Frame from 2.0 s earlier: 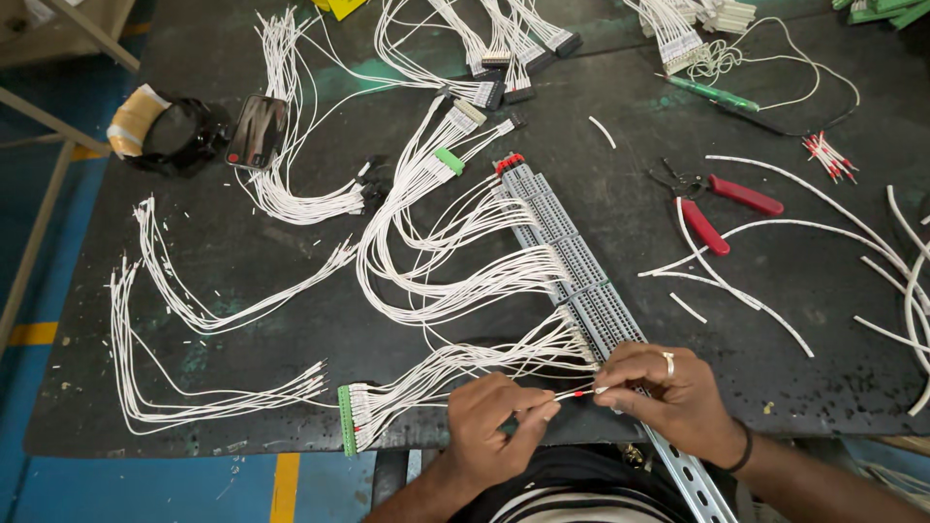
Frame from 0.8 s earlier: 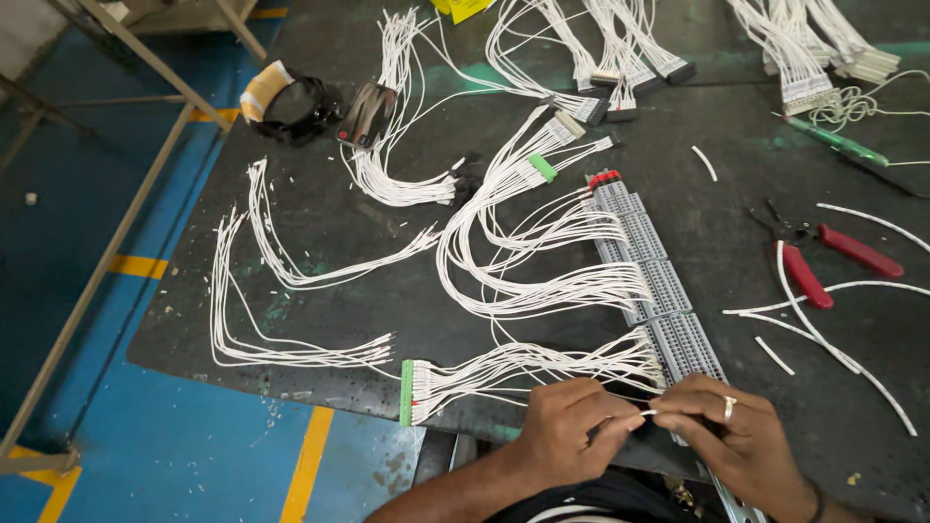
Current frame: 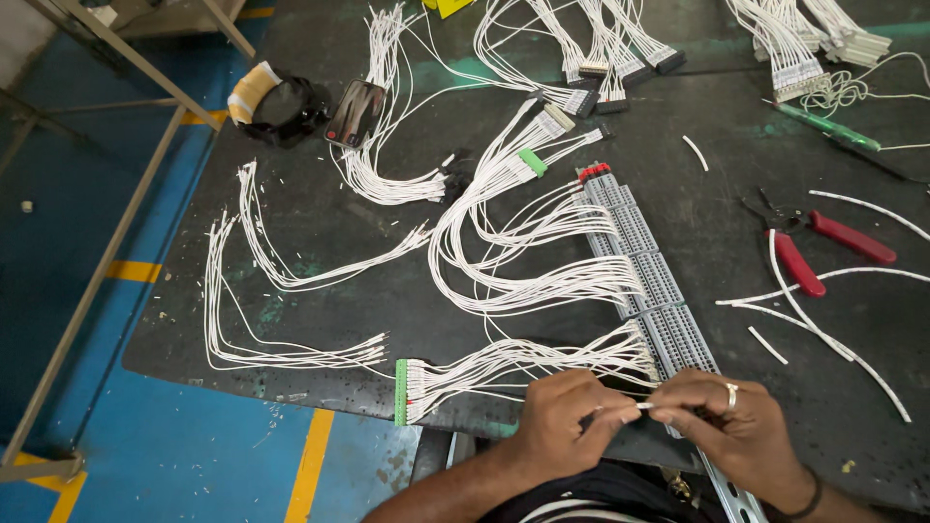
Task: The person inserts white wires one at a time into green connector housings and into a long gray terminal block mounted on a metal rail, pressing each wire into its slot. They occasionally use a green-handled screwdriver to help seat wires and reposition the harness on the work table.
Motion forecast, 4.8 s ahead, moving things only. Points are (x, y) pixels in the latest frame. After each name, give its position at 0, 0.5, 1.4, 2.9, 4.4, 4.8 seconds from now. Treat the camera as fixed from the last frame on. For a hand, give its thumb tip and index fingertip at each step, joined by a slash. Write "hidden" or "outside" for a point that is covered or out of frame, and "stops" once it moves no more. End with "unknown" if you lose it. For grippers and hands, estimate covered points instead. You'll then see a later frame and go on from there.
single white wire with red ferrule: (642, 405) (632, 402) (641, 405) (592, 368) (615, 353) (621, 357)
left hand: (627, 412)/(624, 409) (616, 408)/(615, 399) (626, 411)/(624, 399) (613, 370)/(611, 359) stops
right hand: (664, 415)/(658, 404) (657, 413)/(656, 398) (657, 414)/(658, 402) (698, 375)/(664, 288) (698, 357)/(692, 298) (663, 341)/(676, 279)

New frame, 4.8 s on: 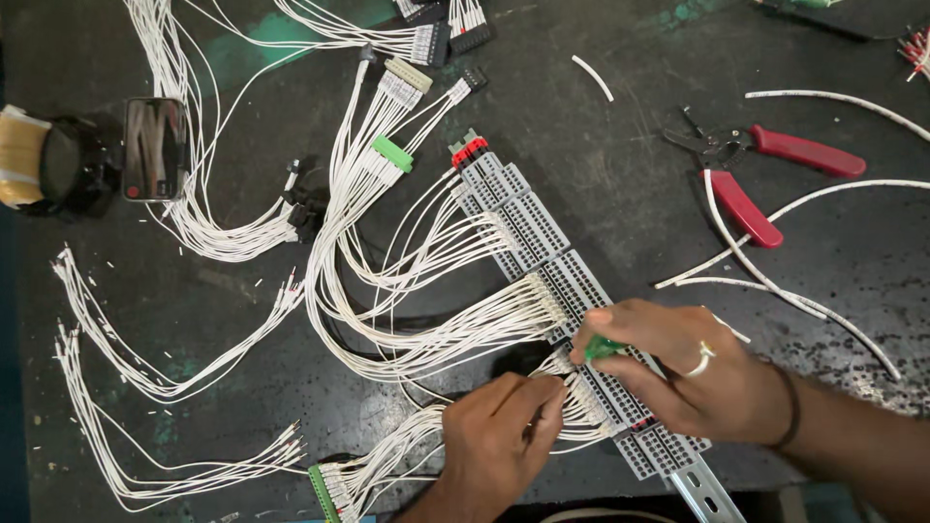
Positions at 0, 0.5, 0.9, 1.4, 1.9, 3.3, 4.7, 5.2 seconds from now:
white wire harness with green connector: (407, 439) (407, 439) (407, 439) (445, 423) (454, 405) (454, 411) (445, 420) (430, 382)
single white wire with red ferrule: (564, 381) (549, 367) hidden hidden hidden hidden hidden hidden
green-handled screwdriver: (602, 349) (587, 359) (578, 366) (668, 325) hidden (438, 452) (727, 253) (717, 284)
left hand: (557, 397)/(554, 385) (560, 389)/(558, 379) (569, 391)/(556, 382) (408, 465)/(397, 447) (399, 493)/(364, 464) (409, 504)/(347, 436) (374, 514)/(329, 478) (293, 434)/(245, 389)
right hand: (602, 370)/(594, 313) (589, 421)/(567, 373) (598, 398)/(562, 383) (667, 348)/(652, 297) (562, 401)/(547, 372) (412, 466)/(401, 453) (666, 280)/(652, 273) (604, 354)/(590, 331)

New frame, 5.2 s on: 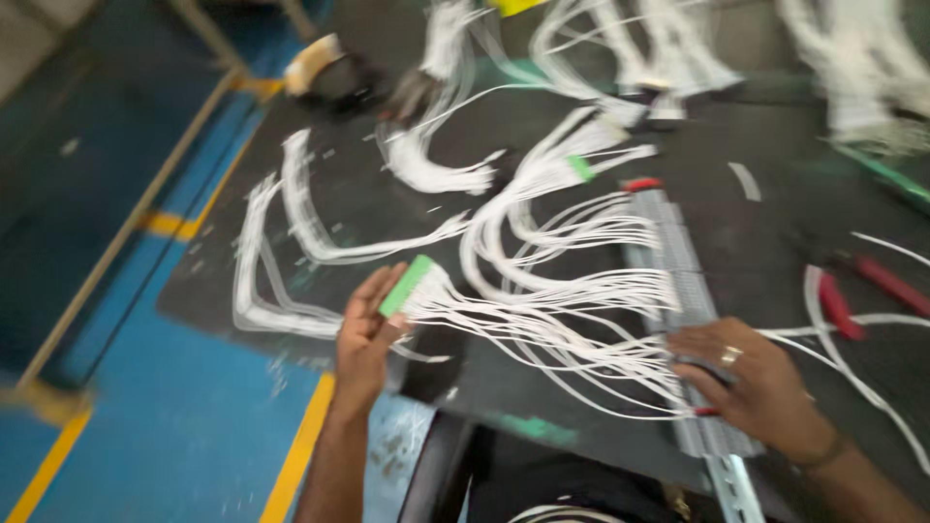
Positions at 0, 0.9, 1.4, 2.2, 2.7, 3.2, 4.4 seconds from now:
white wire harness with green connector: (530, 331) (517, 335) (505, 349) (486, 346) (545, 336) stops
green-handled screwdriver: (774, 385) (754, 406) stops
white wire harness with long black connector: hidden outside outside outside (917, 146) (495, 284) (599, 376)
left hand: (408, 320)/(393, 270) (469, 261)/(437, 218) (466, 274)/(462, 244) (459, 277)/(462, 269) (487, 318)/(521, 266) (221, 235)/(266, 166) (473, 180)/(482, 174)
right hand: (678, 373)/(676, 347) (750, 370)/(756, 353) outside outside (634, 254)/(602, 227) (706, 400)/(674, 357) (711, 435)/(729, 476)

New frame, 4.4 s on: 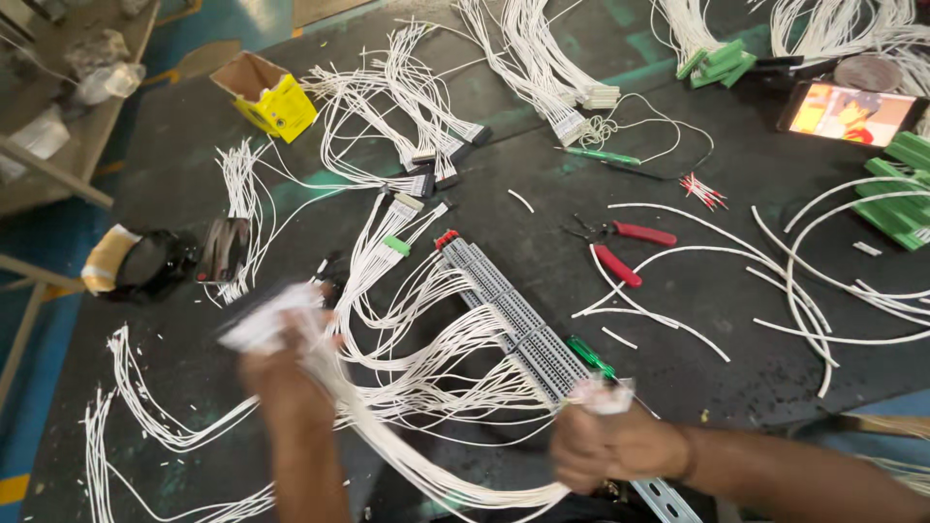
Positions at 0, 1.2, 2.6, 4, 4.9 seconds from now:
white wire harness with long black connector: (400, 458) (488, 438) stops
left hand: (289, 310)/(302, 297) (491, 345)/(488, 321) (470, 348)/(453, 326) (492, 349)/(466, 332) (495, 353)/(471, 315)
right hand: (569, 425)/(602, 449) (541, 322)/(518, 311) (527, 332)/(504, 321) (520, 341)/(497, 325) (521, 341)/(496, 326)

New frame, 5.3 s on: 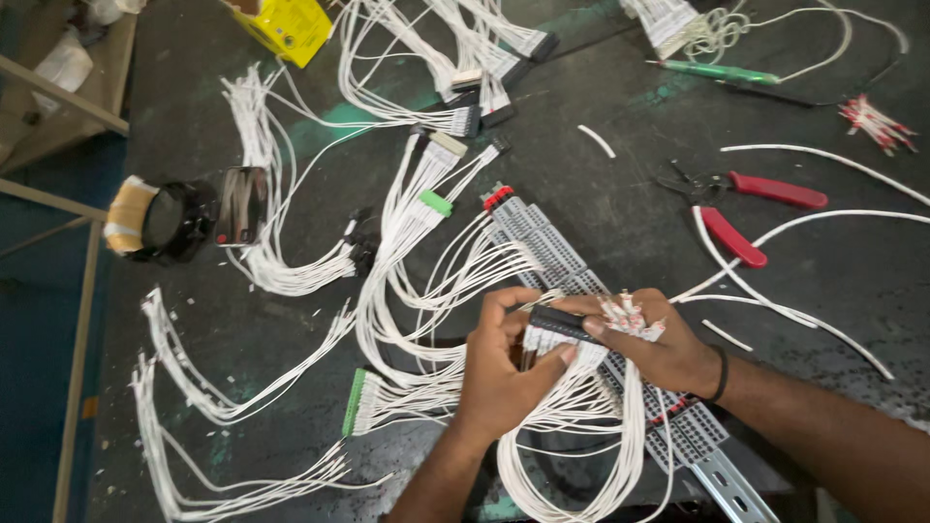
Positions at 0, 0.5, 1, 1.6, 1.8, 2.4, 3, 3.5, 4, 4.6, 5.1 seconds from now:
left hand: (567, 348)/(535, 297) (557, 351)/(529, 297) (566, 351)/(537, 296) (569, 349)/(530, 290) (580, 360)/(536, 289) (573, 357)/(539, 294) (582, 360)/(545, 297) (572, 358)/(541, 297) (574, 362)/(544, 299) (579, 378)/(550, 290) (580, 377)/(546, 281)
right hand: (590, 328)/(561, 306) (581, 335)/(553, 311) (585, 329)/(556, 308) (580, 336)/(553, 309) (579, 343)/(553, 314) (582, 336)/(554, 311) (576, 342)/(548, 314) (574, 338)/(548, 313) (567, 341)/(541, 314) (571, 337)/(543, 312) (578, 327)/(550, 309)

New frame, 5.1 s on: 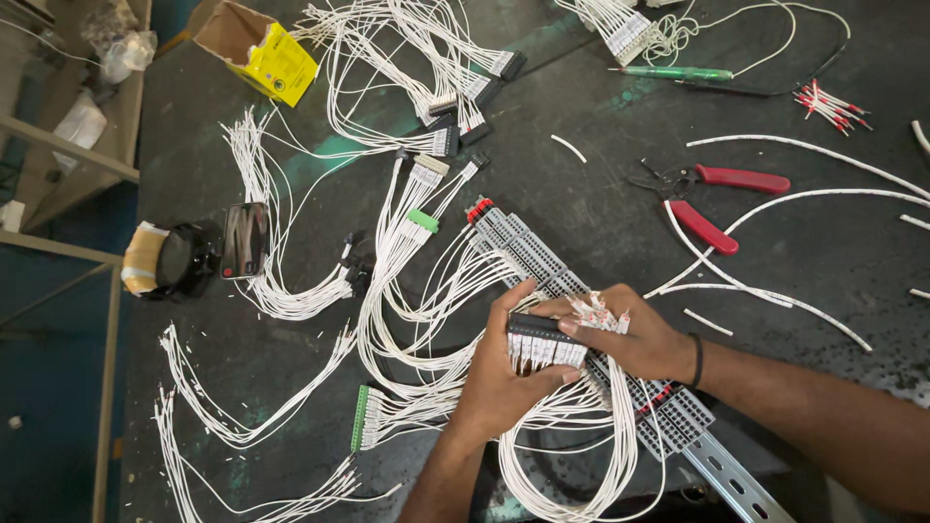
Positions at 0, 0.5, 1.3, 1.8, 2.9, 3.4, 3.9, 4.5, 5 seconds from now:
white wire harness with long black connector: (559, 501) (565, 498) (470, 391) (420, 367) (426, 368) (424, 367) (422, 368) (427, 364) (423, 371)
left hand: (571, 375)/(533, 286) (576, 371)/(534, 282) (582, 440)/(575, 431) (555, 377)/(541, 373) (578, 394)/(576, 379) (572, 377)/(574, 378) (585, 385)/(577, 387) (587, 357)/(574, 357) (580, 352)/(571, 354)
right hand: (566, 327)/(539, 312) (572, 322)/(545, 312) (604, 268)/(560, 263) (641, 344)/(580, 225) (544, 407)/(520, 383) (548, 367)/(553, 345) (555, 364)/(567, 351) (574, 368)/(543, 292) (610, 306)/(542, 290)

